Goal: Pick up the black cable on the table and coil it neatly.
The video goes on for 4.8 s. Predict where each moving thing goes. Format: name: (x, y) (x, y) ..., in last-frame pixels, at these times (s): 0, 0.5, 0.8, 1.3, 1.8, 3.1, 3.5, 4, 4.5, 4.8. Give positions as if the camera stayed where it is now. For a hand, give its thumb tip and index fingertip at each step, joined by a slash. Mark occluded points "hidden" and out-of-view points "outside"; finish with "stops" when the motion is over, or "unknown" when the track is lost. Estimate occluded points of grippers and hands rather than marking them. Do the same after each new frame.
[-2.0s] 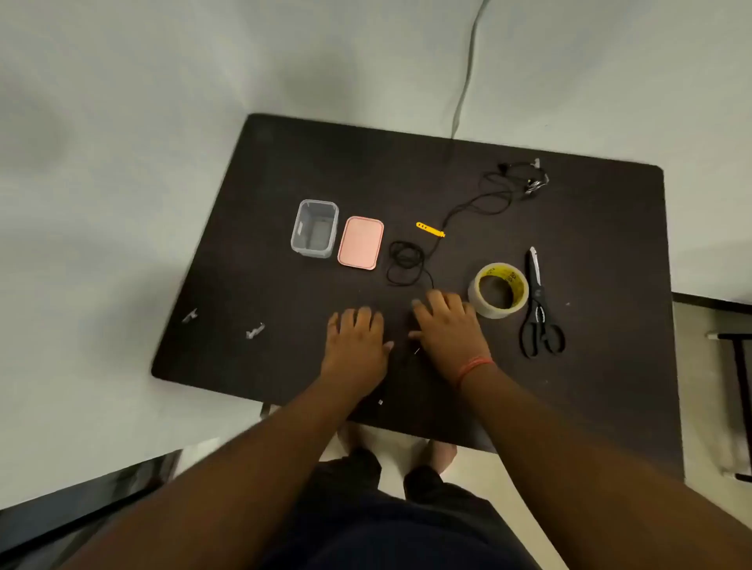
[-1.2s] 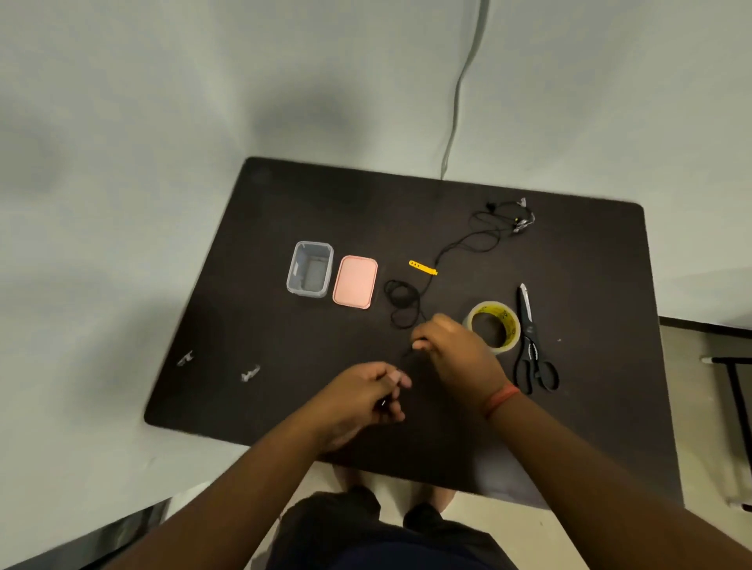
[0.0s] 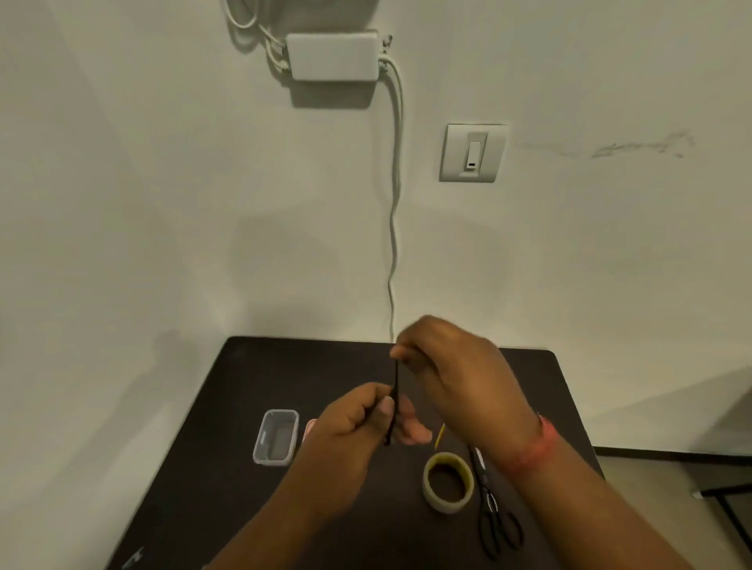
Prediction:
black earphone cable with yellow tie: (395, 400) (372, 381) (380, 398) (377, 409) (351, 353) (387, 414) (386, 397) (360, 344) (395, 404) (389, 409)
left hand: (387, 398)/(409, 409) (364, 382)/(384, 385) (365, 383)/(395, 384) (368, 394)/(391, 402) (328, 337)/(356, 331) (374, 402)/(397, 399) (375, 407)/(400, 414) (346, 330)/(369, 326) (380, 404)/(401, 419) (380, 380)/(402, 392)
right hand: (398, 350)/(397, 354) (370, 398)/(371, 405) (386, 377)/(382, 389) (371, 367)/(374, 373) (342, 437)/(336, 451) (392, 412)/(374, 398) (391, 381)/(402, 371) (352, 432)/(343, 431) (398, 396)/(407, 390) (402, 371)/(390, 389)

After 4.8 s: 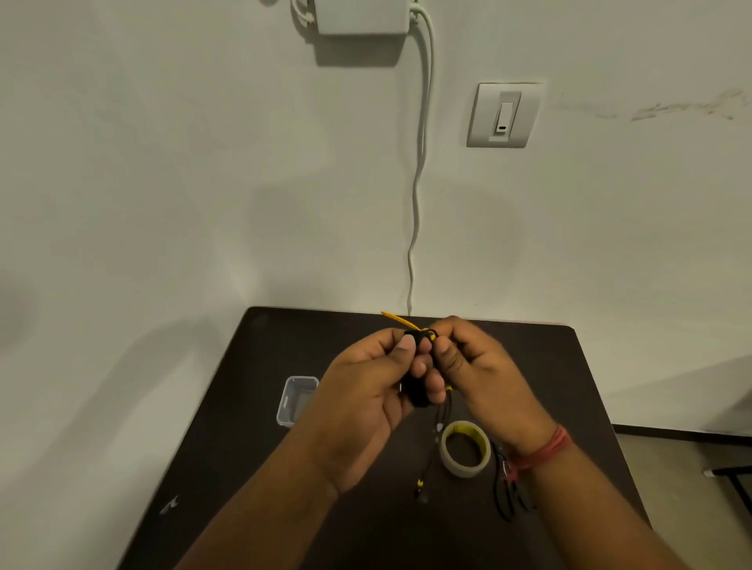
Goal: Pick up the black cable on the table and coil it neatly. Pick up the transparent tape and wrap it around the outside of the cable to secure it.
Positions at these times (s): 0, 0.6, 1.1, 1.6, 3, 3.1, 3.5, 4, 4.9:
black earphone cable with yellow tie: (415, 374) (387, 327) (423, 374) (419, 381) (379, 432) (384, 421) (424, 403) (400, 387) (372, 360)
roll of transparent tape: (464, 449) (464, 449) (464, 449) (464, 449) (447, 431) (459, 439) (453, 476) (417, 447) (393, 429)
left hand: (414, 339)/(437, 352) (384, 316)/(405, 321) (425, 371)/(433, 389) (407, 352)/(425, 368) (377, 432)/(388, 438) (386, 423)/(396, 427) (430, 407)/(432, 408) (392, 382)/(405, 392) (359, 349)/(375, 359)
right hand: (434, 334)/(421, 352) (404, 401)/(397, 396) (431, 377)/(433, 370) (436, 359)/(415, 346) (457, 454)/(453, 456) (454, 453)/(459, 462) (440, 450)/(458, 472) (436, 446)/(425, 438) (418, 449)/(407, 434)

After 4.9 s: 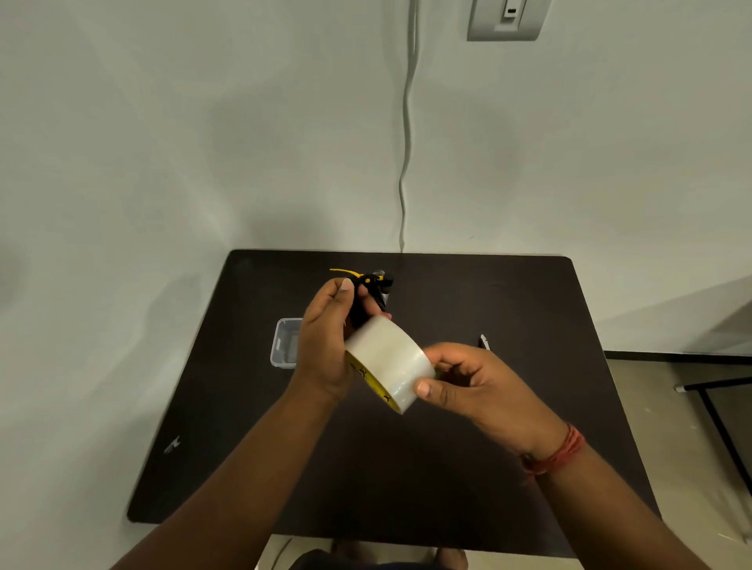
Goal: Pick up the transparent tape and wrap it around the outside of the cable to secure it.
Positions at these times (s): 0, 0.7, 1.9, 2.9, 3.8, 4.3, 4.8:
black earphone cable with yellow tie: (364, 294) (372, 303) (381, 291) (405, 266) (406, 278) (378, 277) (374, 265)
roll of transparent tape: (390, 363) (418, 364) (429, 348) (452, 351) (442, 372) (419, 352) (433, 346)
left hand: (349, 283)/(367, 292) (365, 297)/(384, 304) (370, 281)/(392, 292) (412, 291)/(418, 280) (412, 287)/(425, 279) (371, 272)/(389, 280) (375, 264)/(394, 272)
right hand: (417, 382)/(405, 368) (429, 360)/(425, 364) (441, 346)/(442, 347) (450, 357)/(448, 332) (441, 369)/(454, 329) (437, 379)/(437, 342) (440, 386)/(441, 351)

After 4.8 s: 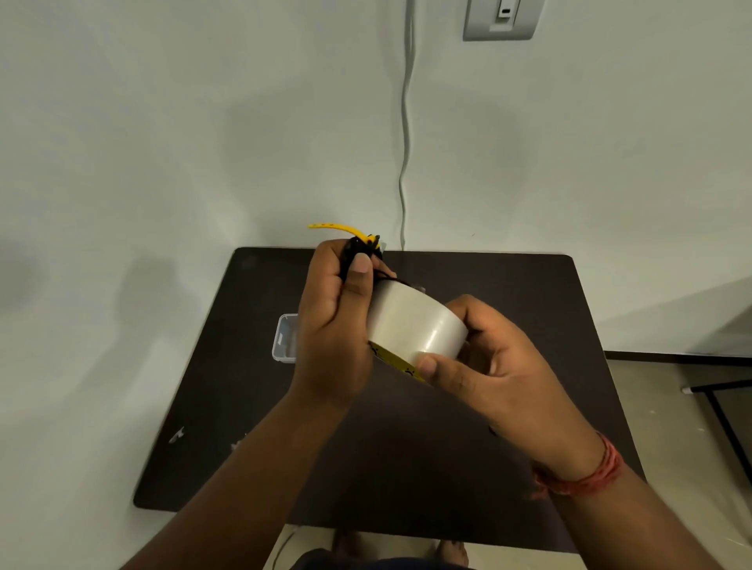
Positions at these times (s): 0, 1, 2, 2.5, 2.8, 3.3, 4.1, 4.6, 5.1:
black earphone cable with yellow tie: (361, 255) (369, 253) (367, 256) (365, 257) (369, 259) (364, 260) (351, 325) (373, 300) (401, 291)
roll of transparent tape: (414, 330) (419, 330) (417, 332) (415, 333) (419, 335) (416, 336) (391, 387) (422, 364) (460, 329)
left hand: (362, 254)/(379, 262) (371, 255)/(390, 266) (369, 260)/(387, 268) (368, 260)/(386, 269) (370, 264)/(388, 271) (367, 264)/(384, 272) (355, 331)/(363, 330) (376, 300)/(389, 306) (404, 288)/(407, 288)
right hand: (419, 367)/(424, 337) (423, 364)/(410, 304) (423, 372)/(404, 300) (429, 370)/(406, 294) (438, 368)/(407, 300) (439, 363)/(408, 289) (416, 407)/(395, 349) (443, 383)/(431, 325) (459, 348)/(456, 312)

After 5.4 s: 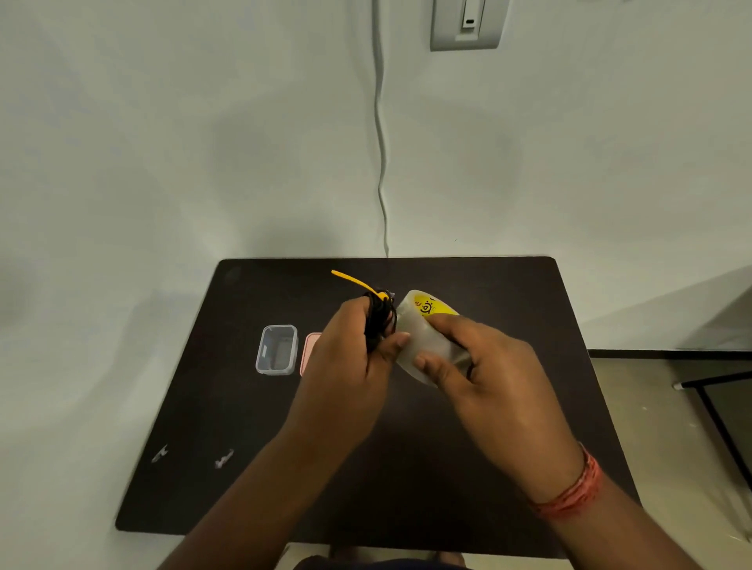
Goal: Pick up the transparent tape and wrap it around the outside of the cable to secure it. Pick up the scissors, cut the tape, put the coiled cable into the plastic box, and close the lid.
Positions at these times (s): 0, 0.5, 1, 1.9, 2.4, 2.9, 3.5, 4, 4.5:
black earphone cable with yellow tie: (380, 315) (377, 317) (356, 309) (386, 379) (402, 383) (416, 384) (379, 335) (381, 298) (396, 294)
roll of transparent tape: (430, 335) (430, 334) (416, 347) (424, 395) (450, 386) (452, 389) (409, 352) (405, 336) (406, 340)
black-handled scissors: (481, 387) (481, 387) (481, 387) (481, 387) (481, 387) (481, 387) (490, 376) (433, 371) (430, 369)
left hand: (407, 330)/(392, 301) (400, 330)/(388, 307) (381, 319)/(372, 302) (397, 382)/(392, 377) (410, 385)/(404, 380) (441, 392)/(420, 387) (391, 346)/(385, 342) (388, 322)/(391, 315) (403, 317)/(405, 307)
right hand: (414, 356)/(417, 309) (412, 356)/(416, 310) (409, 374)/(414, 327) (424, 417)/(422, 408) (439, 415)/(440, 404) (482, 424)/(497, 418) (481, 404)/(476, 418) (427, 386)/(436, 418) (422, 391)/(434, 421)

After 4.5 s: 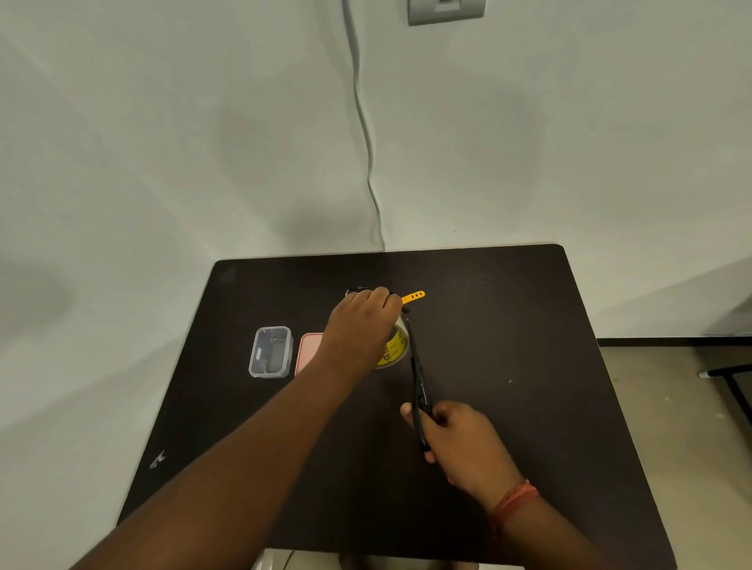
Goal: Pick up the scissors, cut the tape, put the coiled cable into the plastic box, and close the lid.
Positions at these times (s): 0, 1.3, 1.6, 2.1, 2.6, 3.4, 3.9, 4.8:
black earphone cable with yellow tie: (382, 295) (414, 347) (412, 345) (397, 340) (403, 391) (310, 431) (302, 390) (259, 357)
roll of transparent tape: (391, 344) (444, 386) stops
black-handled scissors: (417, 376) (454, 395) (450, 394) (487, 385) (477, 384) (466, 390) stops
left hand: (390, 319)/(392, 308) (428, 342)/(422, 349) (422, 349)/(415, 346) (403, 344)/(400, 341) (407, 396)/(408, 393) (316, 415)/(314, 421) (302, 367)/(311, 372) (246, 342)/(256, 339)
right hand: (407, 401)/(421, 432) (456, 432)/(472, 430) (455, 431)/(471, 425) (484, 419)/(503, 427) (479, 415)/(491, 413) (316, 384)/(313, 387) (318, 363)/(301, 372) (253, 352)/(251, 344)

